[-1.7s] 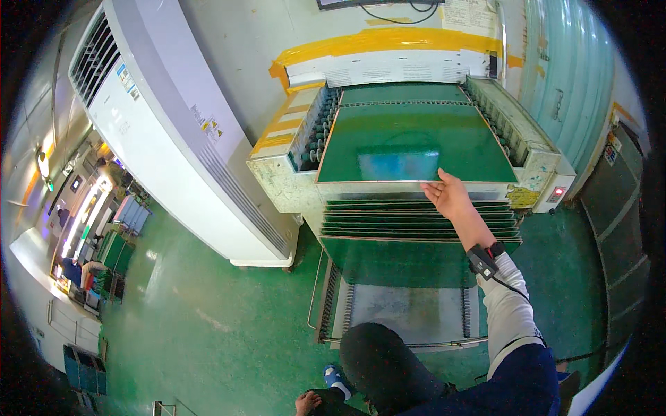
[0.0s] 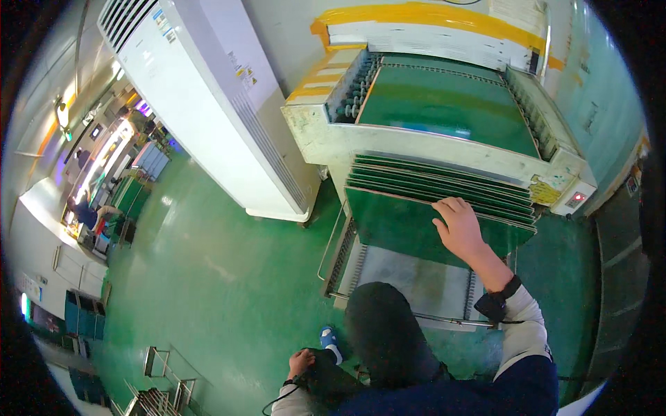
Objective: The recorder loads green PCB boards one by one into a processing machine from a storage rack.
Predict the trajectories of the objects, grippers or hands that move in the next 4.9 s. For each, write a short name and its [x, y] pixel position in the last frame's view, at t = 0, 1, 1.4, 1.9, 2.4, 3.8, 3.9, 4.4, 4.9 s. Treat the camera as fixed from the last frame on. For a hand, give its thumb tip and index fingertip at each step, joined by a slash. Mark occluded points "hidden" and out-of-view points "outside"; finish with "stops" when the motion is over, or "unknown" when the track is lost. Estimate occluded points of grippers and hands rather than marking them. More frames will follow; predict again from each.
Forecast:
left hand: [307, 349]/[309, 349] [317, 341]/[320, 344] [341, 338]/[342, 343] [359, 345]/[355, 345] [381, 334]/[383, 331] [358, 340]/[355, 341] [338, 344]/[331, 343] [332, 375]/[317, 355] [331, 374]/[318, 354]

